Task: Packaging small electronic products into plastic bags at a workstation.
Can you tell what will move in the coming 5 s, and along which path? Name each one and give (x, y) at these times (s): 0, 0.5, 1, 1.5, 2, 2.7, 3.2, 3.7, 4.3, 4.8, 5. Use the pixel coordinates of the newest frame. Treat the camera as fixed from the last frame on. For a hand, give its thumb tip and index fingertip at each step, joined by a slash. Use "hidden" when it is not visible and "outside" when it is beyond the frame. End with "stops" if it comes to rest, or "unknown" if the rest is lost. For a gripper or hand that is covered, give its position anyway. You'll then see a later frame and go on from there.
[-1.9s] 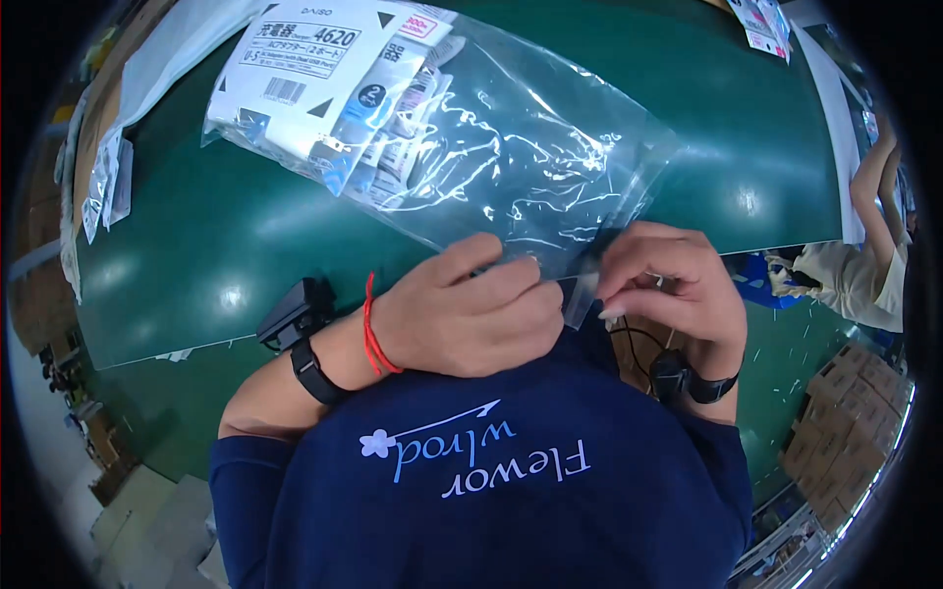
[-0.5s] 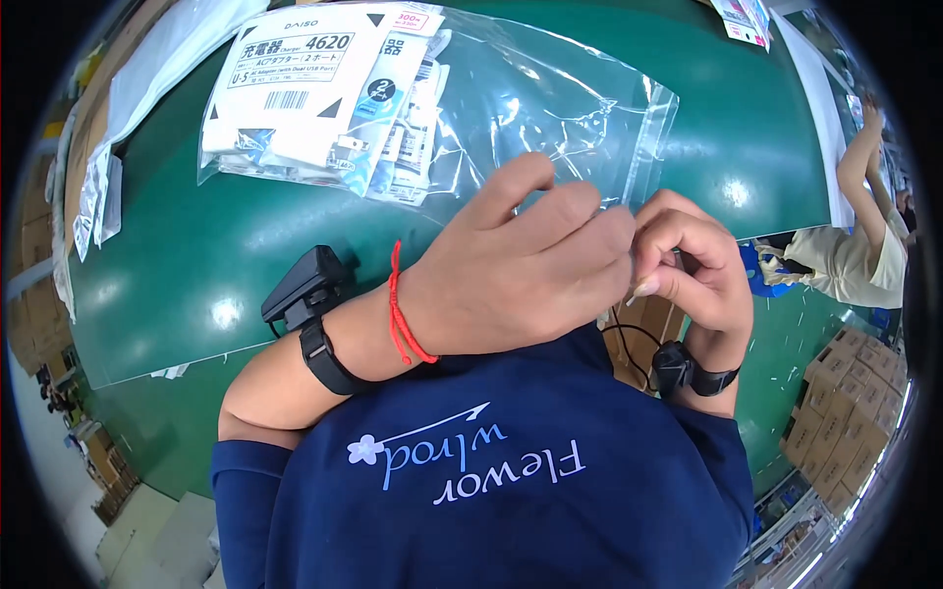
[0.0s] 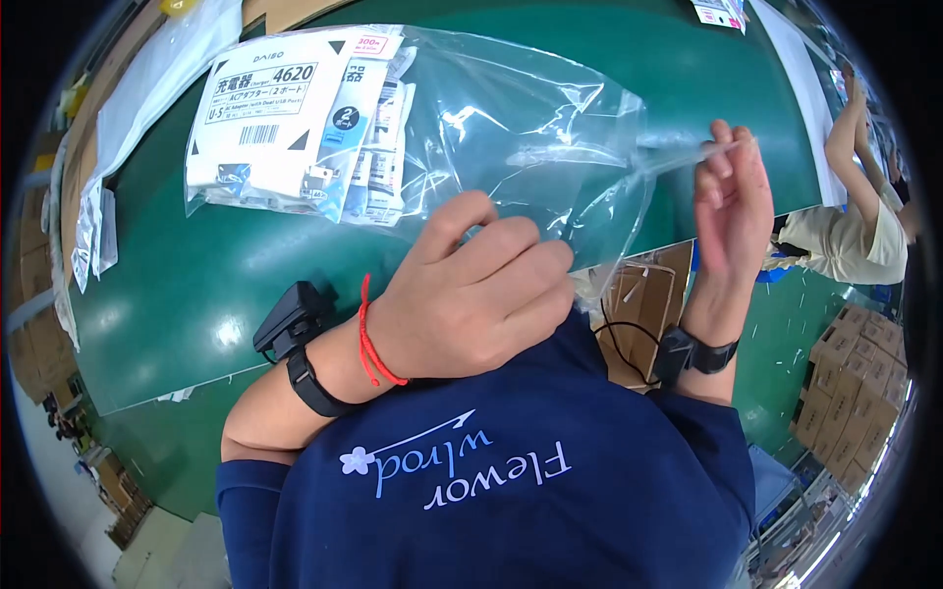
filled clear bag with white 4620 label: (376, 135) (409, 142) (376, 142) (347, 153) (367, 155) (325, 149) (295, 127) (290, 111) (287, 81) (295, 85) (292, 89)
left hand: (541, 291)/(549, 285) (529, 326)/(547, 305) (419, 282)/(408, 258) (359, 254)/(366, 232) (331, 264)/(334, 251) (378, 269)/(371, 228) (271, 219)/(326, 203) (160, 129)/(197, 106) (160, 108)/(195, 83) (181, 112)/(196, 103) (187, 111)/(195, 104)
right hand: (754, 158)/(736, 147) (748, 240)/(741, 242) (693, 238)/(700, 231) (785, 231)/(803, 231) (553, 91)/(531, 44) (484, 201)/(414, 183) (418, 119)/(405, 143) outside outside outside outside

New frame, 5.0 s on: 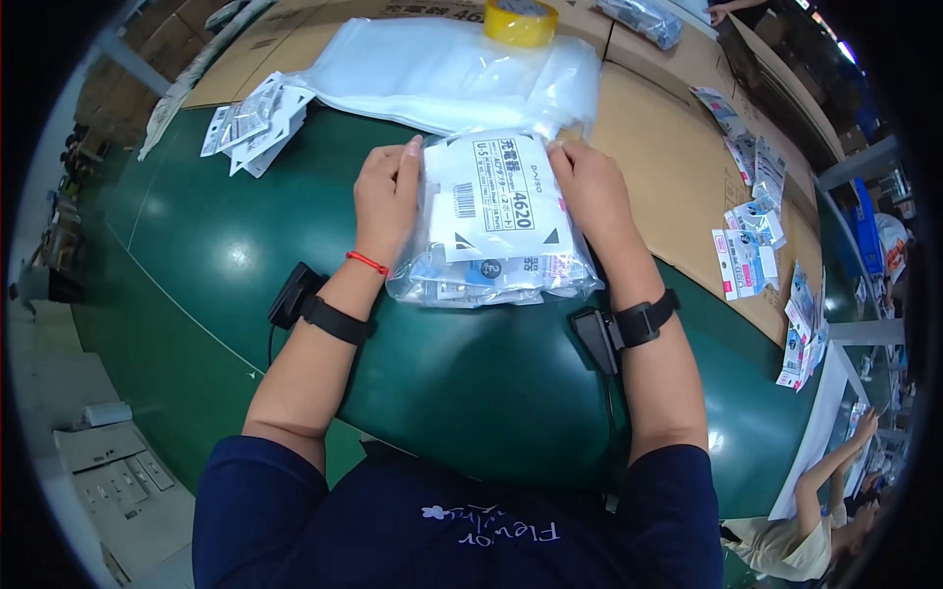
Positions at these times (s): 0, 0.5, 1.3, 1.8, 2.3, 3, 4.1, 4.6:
filled clear bag with white 4620 label: (492, 218) (504, 244) (530, 257) (540, 267) (553, 359) (631, 120) (636, 24) (636, 24)
left hand: (417, 148)/(421, 142) (429, 172)/(424, 157) (428, 179)/(444, 171) (443, 171)/(462, 206) (546, 333)/(560, 312) (635, 78)/(643, 81) (537, 60)/(500, 23) (513, 24)/(505, 31)
right hand: (552, 146)/(561, 160) (578, 213)/(584, 217) (516, 254)/(494, 204) (620, 248)/(614, 220) (635, 281)/(605, 265) (628, 274)/(597, 251) (622, 287)/(602, 260) unknown

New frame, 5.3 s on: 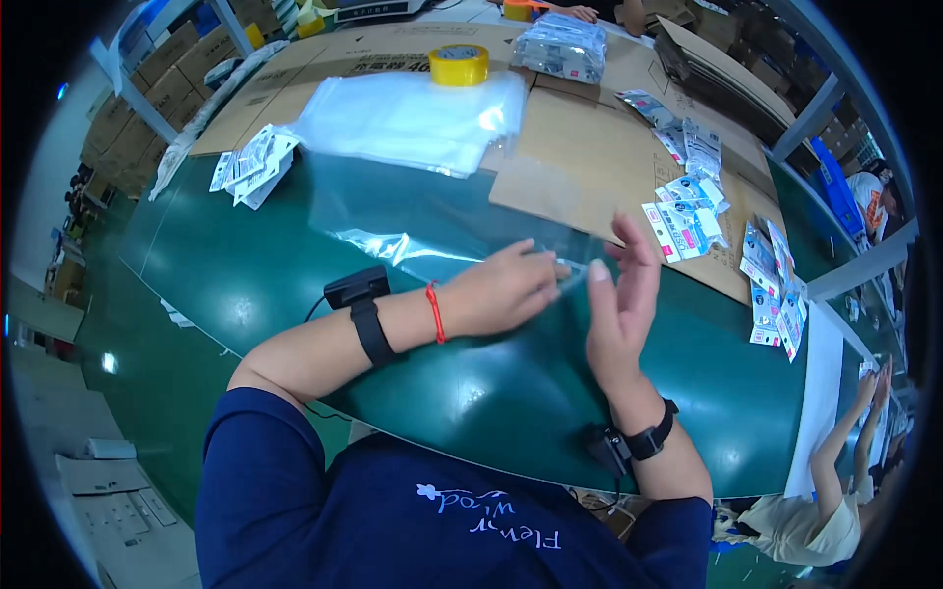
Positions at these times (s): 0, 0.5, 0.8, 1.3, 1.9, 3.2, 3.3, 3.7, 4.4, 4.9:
clear plastic bag: (449, 236) (480, 297) (486, 279) (502, 278) stops
stack of USB charger packs: hidden hidden hidden (682, 237) (682, 237) (566, 167) (567, 167) (549, 194) (486, 217) (498, 221)
loose pile of USB charger packs: (775, 287) (775, 287) (775, 287) (775, 287) (781, 303) (686, 206) stops
left hand: (548, 298)/(563, 275) (472, 323)/(479, 283) (452, 269)/(454, 226) (458, 258)/(468, 216) (537, 329)/(565, 279) (536, 333)/(556, 290) (536, 333)/(556, 291) (515, 260)/(530, 241) (487, 220)/(501, 216) (494, 220)/(511, 219)
right hand: (601, 265)/(621, 219) (540, 303)/(557, 256) (554, 301)/(583, 253) (599, 345)/(637, 285) (778, 270)/(801, 263) (591, 208)/(592, 178) (582, 218)/(588, 183) (546, 227)/(561, 190) (551, 173)/(550, 142) (587, 199)/(596, 170)

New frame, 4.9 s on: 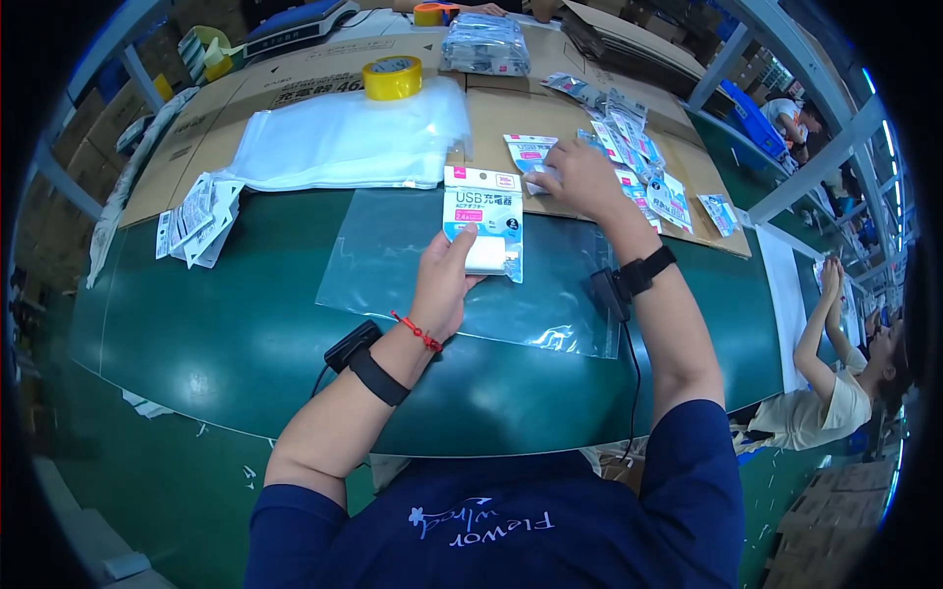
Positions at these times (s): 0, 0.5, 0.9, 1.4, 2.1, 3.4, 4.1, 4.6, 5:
clear plastic bag: (469, 275) (469, 275) (469, 275) (469, 275) (469, 275) (469, 275) (469, 275) (469, 275) (457, 291)
stack of USB charger packs: (483, 224) (488, 230) (517, 224) (545, 217) (477, 250) (476, 250) (488, 256) (586, 271) (672, 279)
left hand: (472, 224)/(484, 220) (475, 226)/(487, 223) (500, 240)/(507, 224) (501, 251)/(495, 219) (453, 220)/(462, 197) (450, 210)/(458, 191) (470, 218)/(473, 188) (526, 278)/(524, 227) (504, 329)/(501, 275)
right hand: (540, 186)/(541, 157) (540, 217)/(542, 165) (515, 278)/(515, 216) (549, 244)/(533, 214) (541, 251)/(531, 201) (552, 156)/(562, 120) (517, 305)/(516, 250) (602, 256)/(585, 237) (683, 251)/(665, 246)

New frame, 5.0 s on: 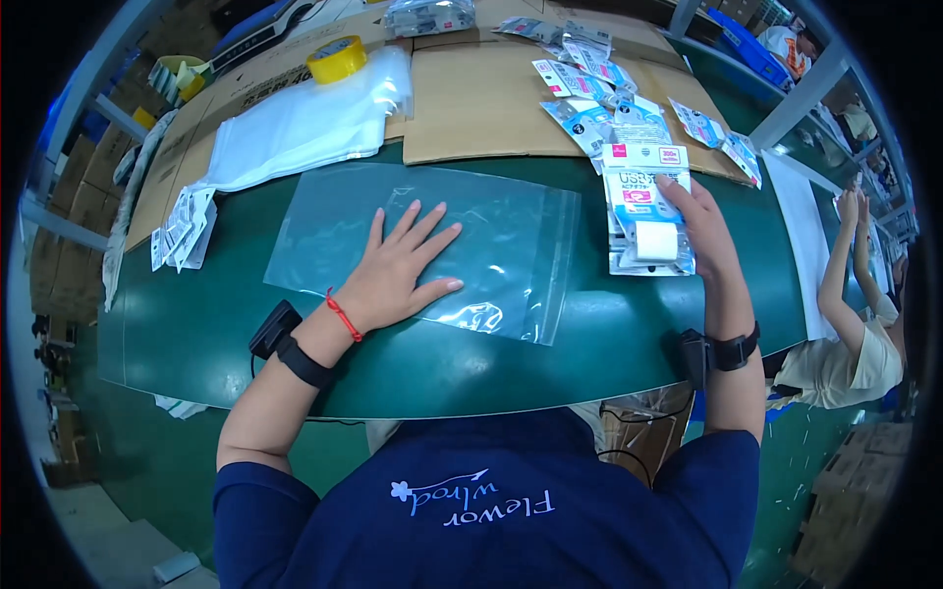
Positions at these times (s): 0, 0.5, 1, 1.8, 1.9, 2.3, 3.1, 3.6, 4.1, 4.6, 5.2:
clear plastic bag: (430, 250) (425, 250) (429, 240) (408, 261) (406, 258) (424, 236) (438, 263) (425, 272) (457, 270) (450, 273) (450, 273)
stack of USB charger packs: (648, 209) (622, 237) (574, 301) (492, 282) (488, 277) (500, 266) (420, 261) (355, 221) stops
stack of USB charger packs: hidden hidden hidden hidden hidden hidden hidden hidden (575, 129) (575, 91) (517, 248)
left hand: (462, 283)/(454, 227) (519, 246)/(502, 244) (534, 252)/(531, 242) (582, 316)/(585, 300) (587, 329)/(590, 310) (551, 381)/(556, 372) (570, 434)/(571, 426) (541, 432)/(568, 395) (447, 260)/(427, 208) (495, 283)/(507, 239) (467, 244)/(478, 226)
right hand: (660, 177)/(643, 175) (620, 208)/(614, 205) (554, 274)/(556, 272) (542, 291)/(536, 277) (541, 285)/(533, 271) (515, 244)/(513, 247) (460, 266)/(466, 256) (418, 238)/(424, 216) (588, 278)/(574, 280) (597, 167)/(589, 138) (580, 111)/(577, 98)

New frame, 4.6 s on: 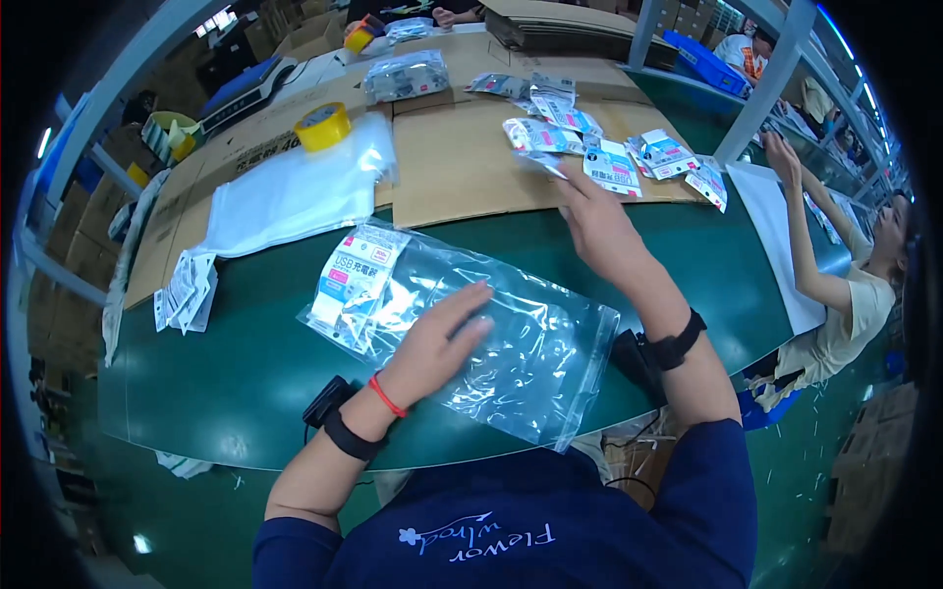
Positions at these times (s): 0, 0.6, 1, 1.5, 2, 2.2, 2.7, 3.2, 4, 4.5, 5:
stack of USB charger packs: (542, 144) (504, 299) (466, 273) (454, 277) (459, 265) (485, 296) (524, 320) (652, 286) (570, 377) (432, 316) (414, 317)
left hand: (487, 333)/(494, 291) (458, 300)/(466, 282) (447, 292)/(442, 273) (444, 282)/(449, 271) (435, 286)/(435, 256) (470, 306)/(471, 277) (502, 311)/(506, 291) (555, 364)/(542, 351) (557, 369)/(557, 362) (573, 415)/(579, 399) (564, 430)/(566, 415)
right hand: (570, 213)/(560, 186) (548, 162)/(545, 149) (493, 199)/(490, 176) (500, 162)/(514, 141) (513, 226)/(504, 202) (527, 273)/(510, 233) (539, 295)/(544, 244) (669, 269)/(660, 255) (549, 360)/(533, 338) (436, 285)/(429, 269) (452, 298)/(448, 307)

